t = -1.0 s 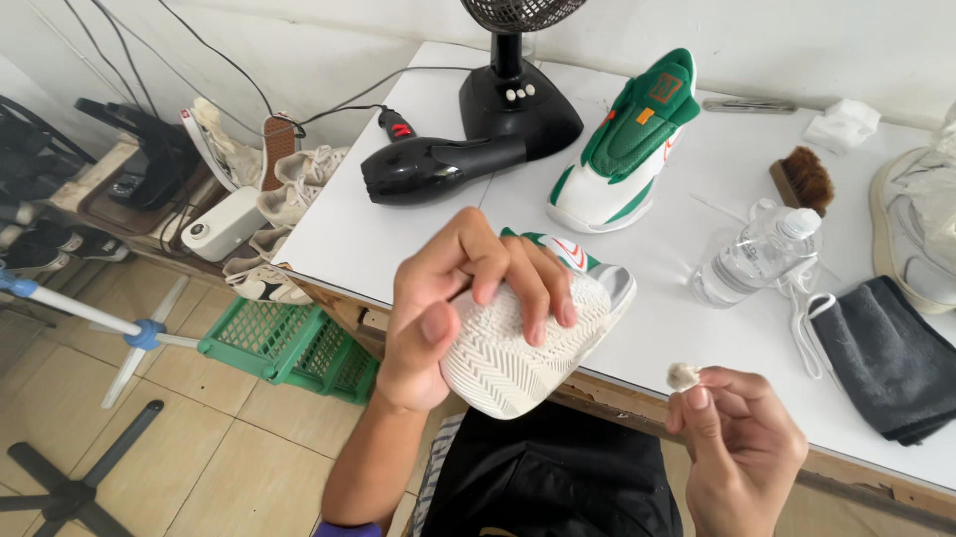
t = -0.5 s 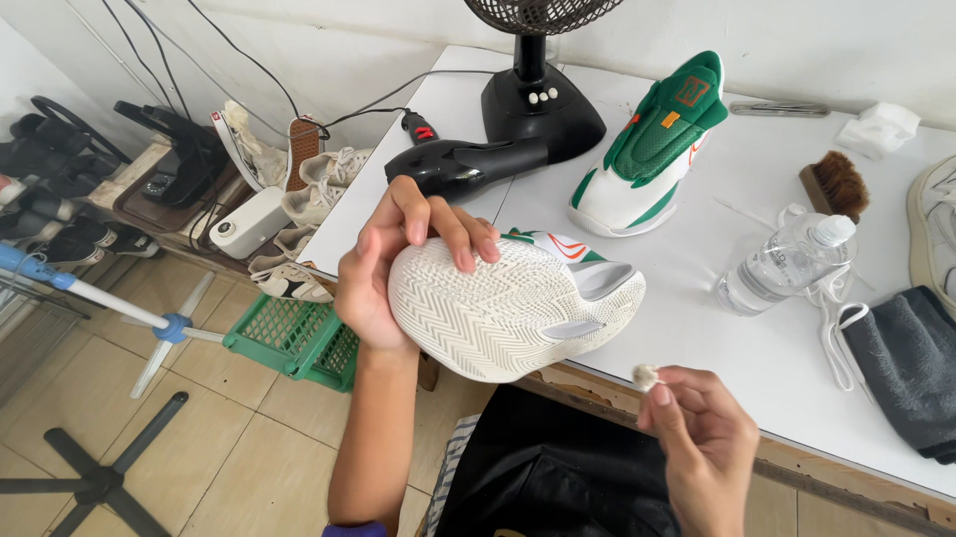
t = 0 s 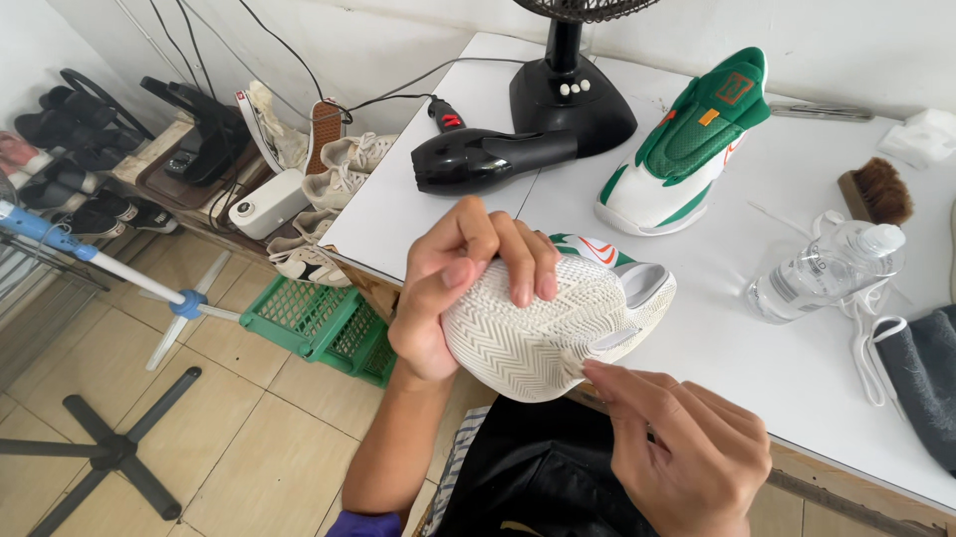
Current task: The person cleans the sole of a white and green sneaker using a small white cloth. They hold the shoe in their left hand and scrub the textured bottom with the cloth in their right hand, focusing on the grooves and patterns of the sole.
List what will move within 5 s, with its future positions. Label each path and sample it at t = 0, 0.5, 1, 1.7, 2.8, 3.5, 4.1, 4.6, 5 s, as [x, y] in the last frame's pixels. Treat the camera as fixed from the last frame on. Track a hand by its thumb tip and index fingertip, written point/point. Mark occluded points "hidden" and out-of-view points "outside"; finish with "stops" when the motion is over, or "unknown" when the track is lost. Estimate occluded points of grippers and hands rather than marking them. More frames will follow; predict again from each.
white and green sneaker: [556, 318] [579, 314] [583, 309] [592, 293] [686, 197] [650, 211] [644, 212] [629, 223] [634, 224]
small white cloth wad: [577, 362] [571, 351] [608, 364] [573, 372] [747, 252] [664, 261] [656, 271] [648, 271] [628, 304]
left hand: [473, 272]/[475, 285] [515, 270]/[506, 297] [519, 294]/[493, 301] [530, 287]/[515, 309] [691, 260]/[733, 109] [624, 255]/[697, 143] [624, 263]/[689, 141] [609, 275]/[659, 155] [623, 277]/[667, 153]
right hand: [620, 370]/[599, 377] [661, 401]/[599, 366] [664, 368]/[636, 377] [637, 426]/[599, 376] [737, 275]/[735, 274] [722, 278]/[699, 273] [723, 314]/[675, 284] [692, 285]/[673, 287] [690, 339]/[640, 318]

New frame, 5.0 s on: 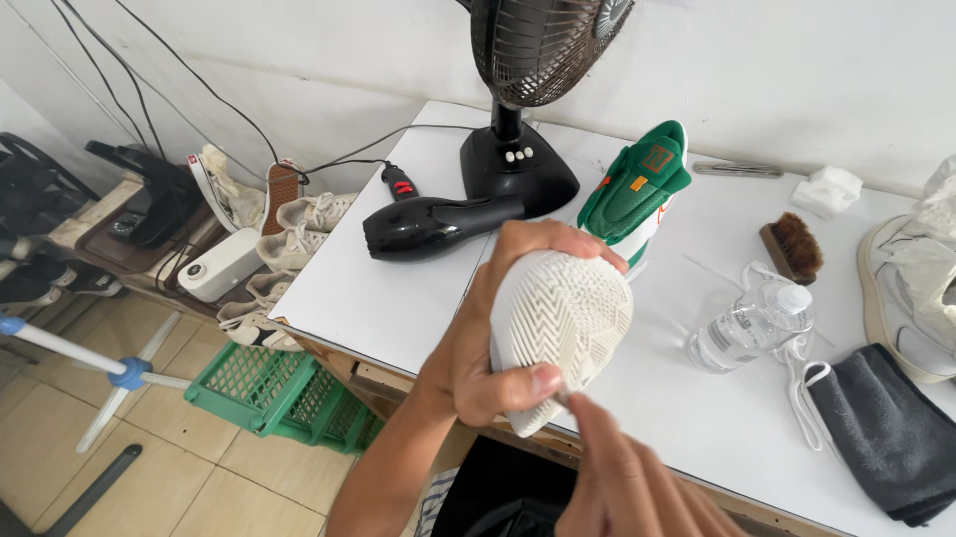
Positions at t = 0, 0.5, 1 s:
white and green sneaker: [560, 328] [581, 404] [663, 474]
small white cloth wad: [568, 392] [658, 439] [697, 498]
left hand: [552, 383]/[586, 259] [579, 484]/[644, 376] outside/[759, 449]
right hand: [628, 427]/[580, 408] [708, 443]/[692, 440] outside/[726, 513]

